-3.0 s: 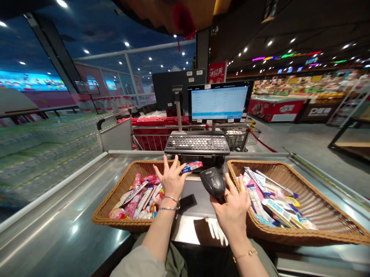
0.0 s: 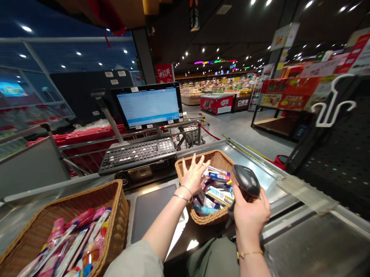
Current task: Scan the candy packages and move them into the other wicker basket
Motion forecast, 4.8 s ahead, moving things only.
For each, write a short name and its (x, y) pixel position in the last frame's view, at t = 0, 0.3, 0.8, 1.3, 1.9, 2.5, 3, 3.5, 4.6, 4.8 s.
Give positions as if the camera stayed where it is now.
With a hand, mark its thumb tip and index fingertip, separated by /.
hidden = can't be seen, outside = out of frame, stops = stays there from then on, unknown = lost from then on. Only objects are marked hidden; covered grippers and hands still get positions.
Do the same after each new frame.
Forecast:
black handheld barcode scanner: (246, 181) (241, 180) (218, 180) (181, 186) (146, 196) (127, 196) (128, 200) stops
blue and red candy package: (217, 177) (228, 190) stops
left hand: (207, 176)/(210, 162) (199, 174)/(193, 158) (178, 182)/(173, 166) (156, 191)/(149, 175) (118, 207)/(112, 191) (98, 220)/(93, 207) (107, 231)/(108, 210) (120, 231)/(121, 214) unknown
right hand: (236, 186)/(246, 185) (231, 184)/(240, 187) (209, 188)/(220, 185) (172, 199)/(183, 186) (140, 209)/(149, 199) (123, 209)/(131, 202) (124, 212)/(131, 204) stops

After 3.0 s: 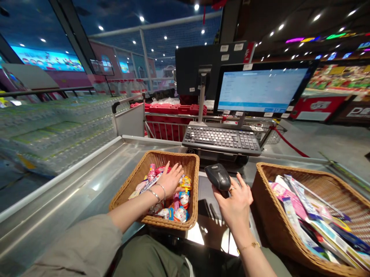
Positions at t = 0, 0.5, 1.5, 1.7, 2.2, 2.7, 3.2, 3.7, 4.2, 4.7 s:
yellow candy package: (186, 182) (186, 182) (186, 182) (182, 178) (179, 181) (180, 184) (182, 181) (185, 180) (184, 180) (179, 172)
left hand: (184, 189)/(185, 173) (190, 194)/(189, 181) unknown
right hand: (217, 187)/(219, 182) (218, 187)/(221, 184) (217, 186)/(221, 185) (217, 186)/(221, 184) (217, 187)/(220, 185) (218, 188)/(221, 185) (218, 188)/(221, 185) (219, 187)/(222, 185) (219, 188)/(222, 186) (222, 191)/(225, 188)

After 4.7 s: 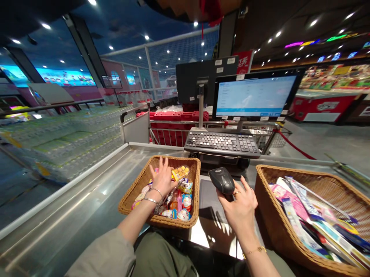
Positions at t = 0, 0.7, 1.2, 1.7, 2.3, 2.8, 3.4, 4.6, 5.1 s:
black handheld barcode scanner: (222, 182) (237, 184) (246, 186) (241, 190) (240, 190) (239, 190) (247, 189) (300, 197) (340, 208)
yellow candy package: (180, 173) (210, 166) (224, 165) (225, 165) (225, 165) (224, 165) (225, 165) (253, 169) (273, 174)
left hand: (177, 181)/(174, 171) (205, 175)/(200, 164) (218, 175)/(214, 162) (220, 174)/(215, 160) (219, 174)/(215, 161) (219, 174)/(215, 161) (221, 175)/(216, 161) (252, 182)/(244, 165) (273, 187)/(264, 169)
right hand: (221, 190)/(223, 189) (236, 194)/(239, 189) (246, 197)/(249, 192) (243, 201)/(245, 193) (243, 203)/(242, 193) (243, 203)/(241, 194) (249, 203)/(250, 195) (295, 208)/(303, 202) (329, 217)/(350, 213)

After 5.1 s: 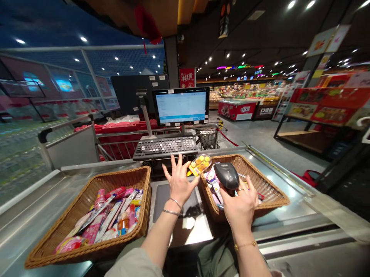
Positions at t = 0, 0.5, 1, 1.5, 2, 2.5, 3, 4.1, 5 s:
black handheld barcode scanner: (227, 176) (248, 175) (258, 176) (260, 177) (244, 175) (212, 174) (182, 177) (160, 181) (160, 182)
yellow candy package: (199, 165) (210, 166) (223, 169) (216, 167) (211, 169) stops
left hand: (197, 175)/(191, 163) (208, 175)/(203, 163) (218, 174)/(219, 162) (214, 166)/(212, 155) (200, 171)/(197, 158) (182, 173)/(178, 159) (156, 184)/(151, 169) (123, 208)/(125, 191) (120, 227)/(134, 218)
right hand: (222, 184)/(232, 177) (240, 180)/(249, 180) (249, 180)/(256, 183) (251, 181)/(259, 184) (237, 181)/(246, 180) (207, 181)/(216, 176) (180, 186)/(185, 181) (158, 190)/(162, 189) (159, 190)/(163, 189)

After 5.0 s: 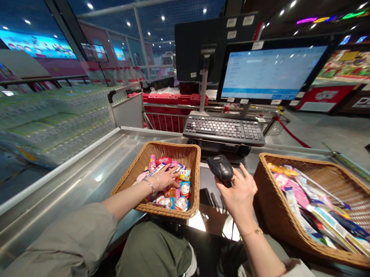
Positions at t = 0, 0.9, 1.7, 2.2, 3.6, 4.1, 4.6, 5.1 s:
orange candy tube: (172, 192) (171, 188) (186, 161) (201, 154) stops
left hand: (166, 191)/(178, 188) (166, 184)/(171, 179) (179, 165)/(177, 159) (192, 159)/(191, 153) stops
right hand: (220, 177)/(222, 177) (221, 178)/(223, 175) (224, 180)/(225, 177) (226, 180)/(228, 176) (226, 184)/(227, 178) stops

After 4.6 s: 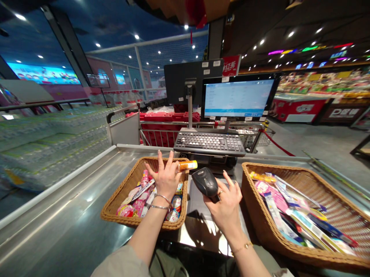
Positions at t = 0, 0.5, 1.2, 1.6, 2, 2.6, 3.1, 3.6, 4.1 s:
black handheld barcode scanner: (205, 182) (205, 182) (213, 182) (223, 183) (239, 184) (275, 187) (305, 192) (338, 198) (361, 205)
orange candy tube: (187, 165) (187, 165) (189, 164) (197, 164) (207, 164) (226, 168) (241, 173) (261, 178) (279, 194)
left hand: (180, 171)/(179, 167) (180, 171)/(179, 167) (181, 169)/(181, 164) (188, 170)/(188, 163) (199, 170)/(199, 163) (217, 172)/(217, 164) (232, 176)/(233, 167) (252, 178)/(254, 168) (269, 186)/(276, 180)
right hand: (208, 193)/(208, 187) (209, 193)/(208, 187) (216, 194)/(217, 186) (223, 194)/(225, 188) (237, 196)/(241, 188) (268, 197)/(279, 192) (297, 202)/(305, 202) (325, 206)/(337, 208) (342, 208)/(357, 214)

